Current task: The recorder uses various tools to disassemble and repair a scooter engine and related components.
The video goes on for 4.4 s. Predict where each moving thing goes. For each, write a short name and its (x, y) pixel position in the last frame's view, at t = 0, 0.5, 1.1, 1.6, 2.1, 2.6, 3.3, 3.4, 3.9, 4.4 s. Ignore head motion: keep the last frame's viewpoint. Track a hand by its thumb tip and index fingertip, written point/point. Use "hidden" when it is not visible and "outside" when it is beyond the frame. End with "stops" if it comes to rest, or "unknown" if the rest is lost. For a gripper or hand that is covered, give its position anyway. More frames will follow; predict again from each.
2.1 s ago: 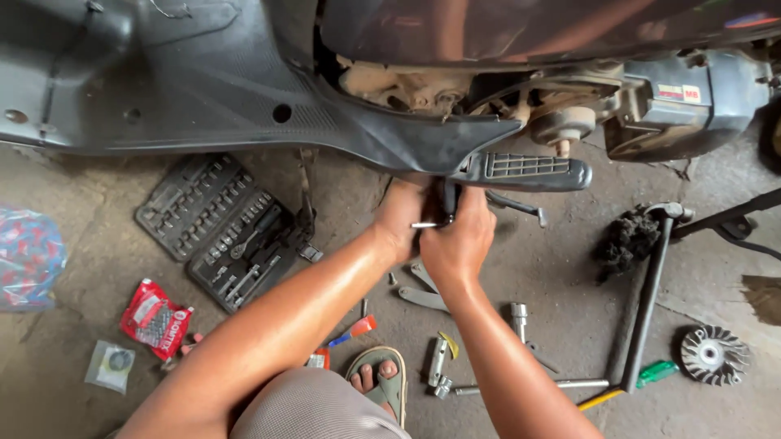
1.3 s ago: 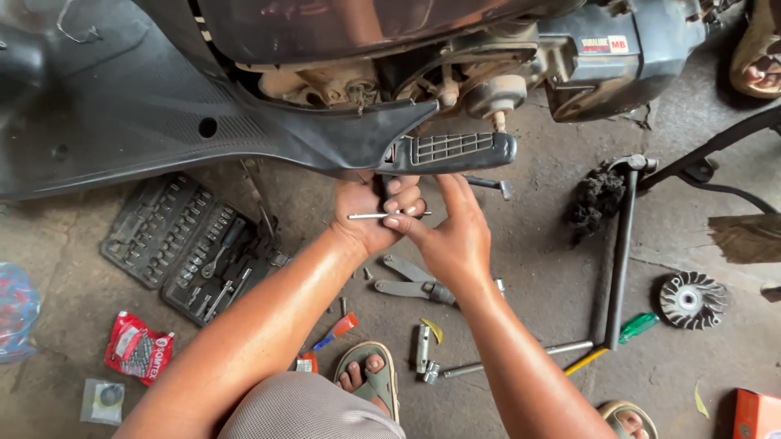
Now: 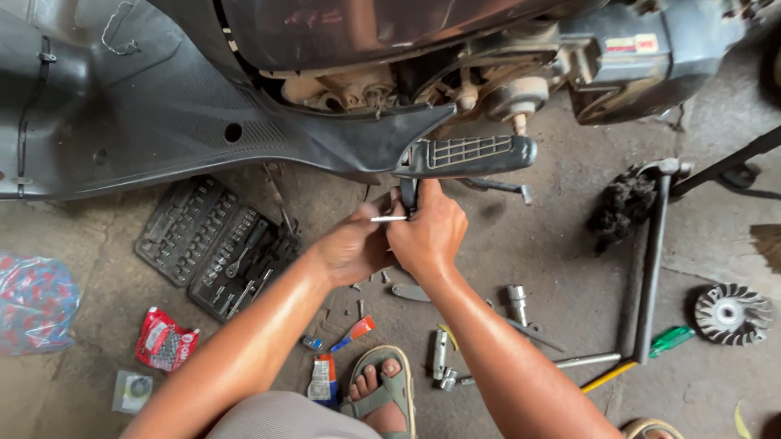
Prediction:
black-grip socket driver with sliding T-bar: (409, 195) (410, 193) (413, 194) (420, 201) (423, 203) (426, 201) (426, 199) (427, 198) (428, 198) (442, 205)
left hand: (366, 209)/(414, 197) (380, 214)/(419, 196) (396, 208)/(412, 195) (405, 214)/(433, 190) (417, 223)/(442, 192) (426, 223)/(437, 207) (451, 216)/(431, 193) (455, 214)/(428, 183) (435, 211)/(437, 190) (432, 189)/(446, 195)
right hand: (395, 193)/(413, 179) (394, 191)/(410, 189) (390, 186)/(410, 164) (397, 226)/(417, 170) (412, 218)/(415, 190) (412, 206)/(407, 190) (410, 197)/(404, 180) (412, 195)/(407, 178) (412, 210)/(419, 184) (417, 214)/(430, 187)

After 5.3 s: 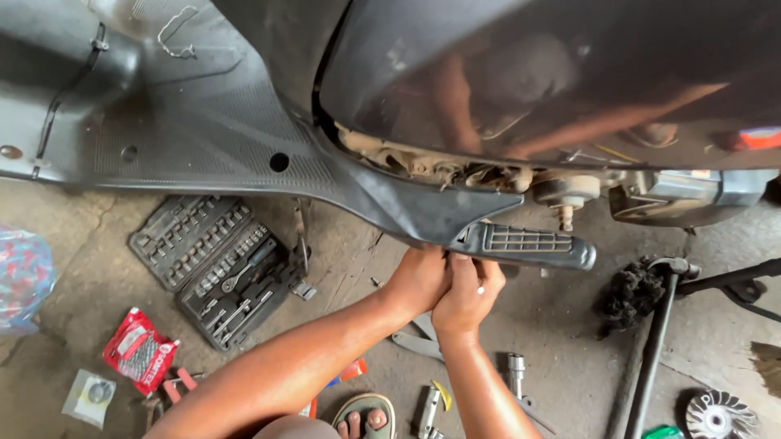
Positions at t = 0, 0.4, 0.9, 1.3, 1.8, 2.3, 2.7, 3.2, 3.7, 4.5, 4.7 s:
black-grip socket driver with sliding T-bar: (449, 260) (455, 265) (462, 272) (481, 284) (580, 269) (607, 306) (611, 295) (578, 254) (575, 273) (639, 321) (667, 330)
left hand: (464, 254)/(464, 237) (461, 253)/(457, 244) (457, 227)/(463, 214) (458, 224)/(462, 214) (524, 290)/(513, 261) (538, 197)/(535, 186) (552, 206)/(548, 198) (556, 217)/(567, 221) (578, 258)/(582, 262) (576, 224)/(580, 221) (612, 227)/(616, 227)
right hand: (462, 247)/(454, 237) (473, 254)/(454, 241) (473, 277)/(466, 252) (486, 297)/(484, 273) (575, 281)/(580, 264) (602, 314)/(610, 299) (605, 304)/(620, 289) (591, 294)/(618, 277) (577, 280)/(588, 267) (626, 334)/(643, 320) (659, 337)/(673, 326)

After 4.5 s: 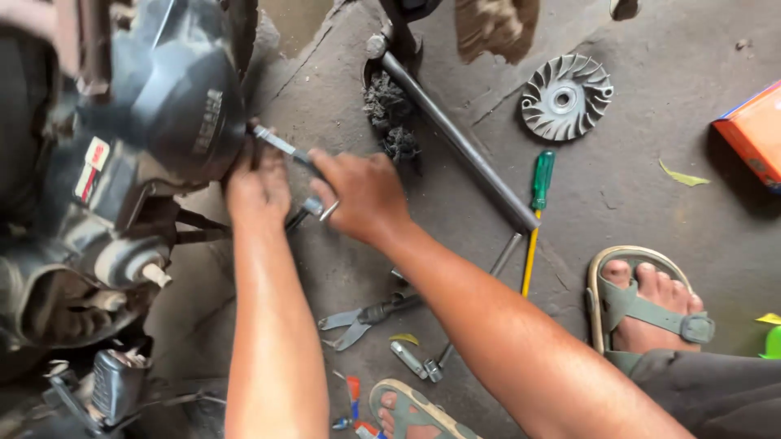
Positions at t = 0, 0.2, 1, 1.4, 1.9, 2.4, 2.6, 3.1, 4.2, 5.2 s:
black-grip socket driver with sliding T-bar: (306, 162) (336, 121) (365, 117) (377, 116) (377, 117) (359, 138) (341, 154) (286, 277) (247, 332) (328, 225)
small steel bolt: (290, 361) (290, 361) (290, 361) (290, 361) (290, 361) (290, 361) (290, 361) (290, 361) (219, 359) hidden
left hand: (244, 138)/(248, 126) (254, 94)/(265, 78) (229, 117)/(232, 90) (228, 112)/(232, 107) (228, 108)/(238, 101) (320, 217)/(315, 227) (291, 345)/(293, 342) (289, 368)/(283, 368) (227, 361)/(225, 347) (268, 259)/(272, 260)
right hand: (315, 185)/(312, 152) (339, 138)/(338, 106) (369, 132)/(364, 122) (372, 126)/(380, 103) (373, 129)/(381, 104) (355, 147)/(363, 123) (341, 172)/(332, 141) (309, 298)/(287, 282) (249, 351)/(229, 334) (324, 203)/(332, 191)

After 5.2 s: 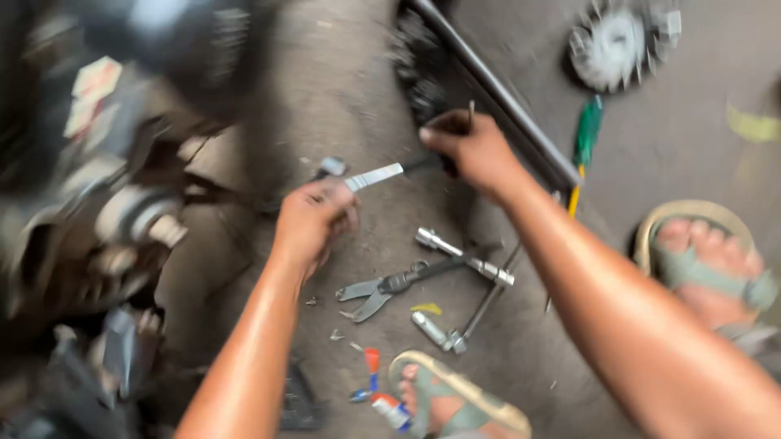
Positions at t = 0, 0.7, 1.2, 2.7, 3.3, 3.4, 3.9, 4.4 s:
black-grip socket driver with sliding T-bar: (417, 165) (497, 73) (443, 64) (420, 68) (416, 48) (407, 53) (389, 28) outside
small steel bolt: hidden hidden (401, 1) (376, 13) hidden hidden hidden hidden
left hand: (353, 195)/(356, 197) (394, 34)/(415, 45) (364, 23)/(380, 14) (345, 32)/(350, 13) (383, 42)/(412, 24) (388, 35)/(406, 20) (386, 12)/(401, 19) outside
right hand: (418, 137)/(424, 129) (499, 71)/(496, 49) (483, 75)/(478, 33) (459, 79)/(456, 50) (424, 49)/(431, 38) (423, 47)/(415, 45) (382, 88)/(399, 39) (373, 23)/outside

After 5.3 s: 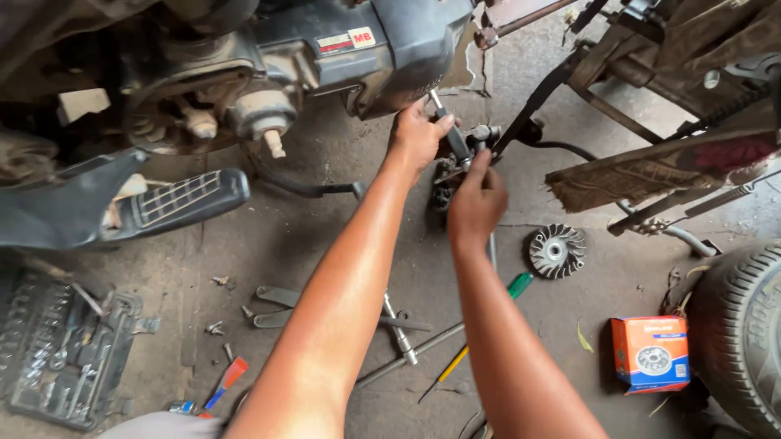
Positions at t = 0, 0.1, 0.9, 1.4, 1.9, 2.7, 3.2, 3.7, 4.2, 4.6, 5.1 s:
left hand: (453, 116)/(448, 92) (452, 119)/(453, 104) (457, 117)/(455, 103) (457, 114)/(450, 108) (456, 113)/(451, 111) (449, 106)/(457, 115) (450, 103)/(452, 102) (452, 111)/(452, 111) (447, 109)/(450, 109) (446, 107)/(449, 106) (441, 107)/(449, 118)
right hand: (478, 148)/(457, 176) (490, 145)/(463, 170) (474, 159)/(499, 151) (485, 140)/(457, 154) (451, 154)/(468, 142) (460, 122)/(447, 143) (491, 130)/(467, 147) (450, 158)/(466, 138) (468, 123)/(440, 140) (497, 133)/(455, 144) (435, 135)/(448, 121)

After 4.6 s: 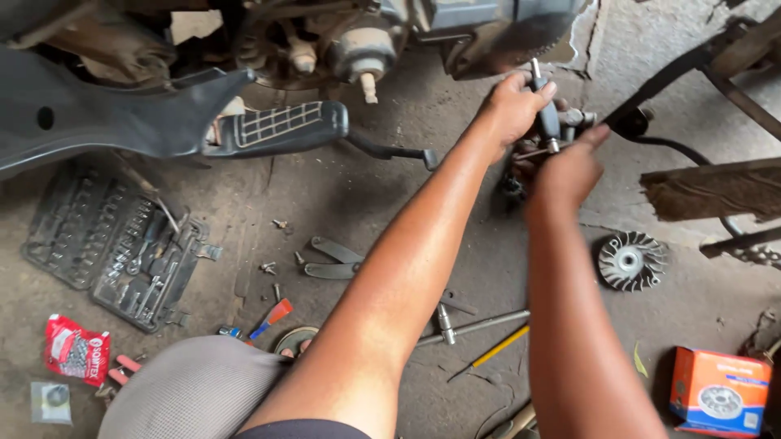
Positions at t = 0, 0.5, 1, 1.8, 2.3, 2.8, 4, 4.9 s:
black-grip socket driver with sliding T-bar: (547, 112) (548, 113) (552, 116) (545, 122) (556, 119) (554, 106) (559, 130) (543, 144)
left hand: (554, 84)/(557, 83) (548, 83)/(553, 97) (551, 92)/(550, 95) (555, 98)/(557, 113) (566, 106)/(570, 122) (603, 131)/(558, 111) (542, 86)/(547, 69) (509, 84)/(516, 87)
right hand: (617, 121)/(558, 127) (543, 113)/(563, 99) (577, 130)/(541, 151) (548, 134)/(572, 107) (552, 125)/(545, 123) (576, 107)/(550, 130) (599, 132)/(572, 134) (604, 146)/(581, 144)

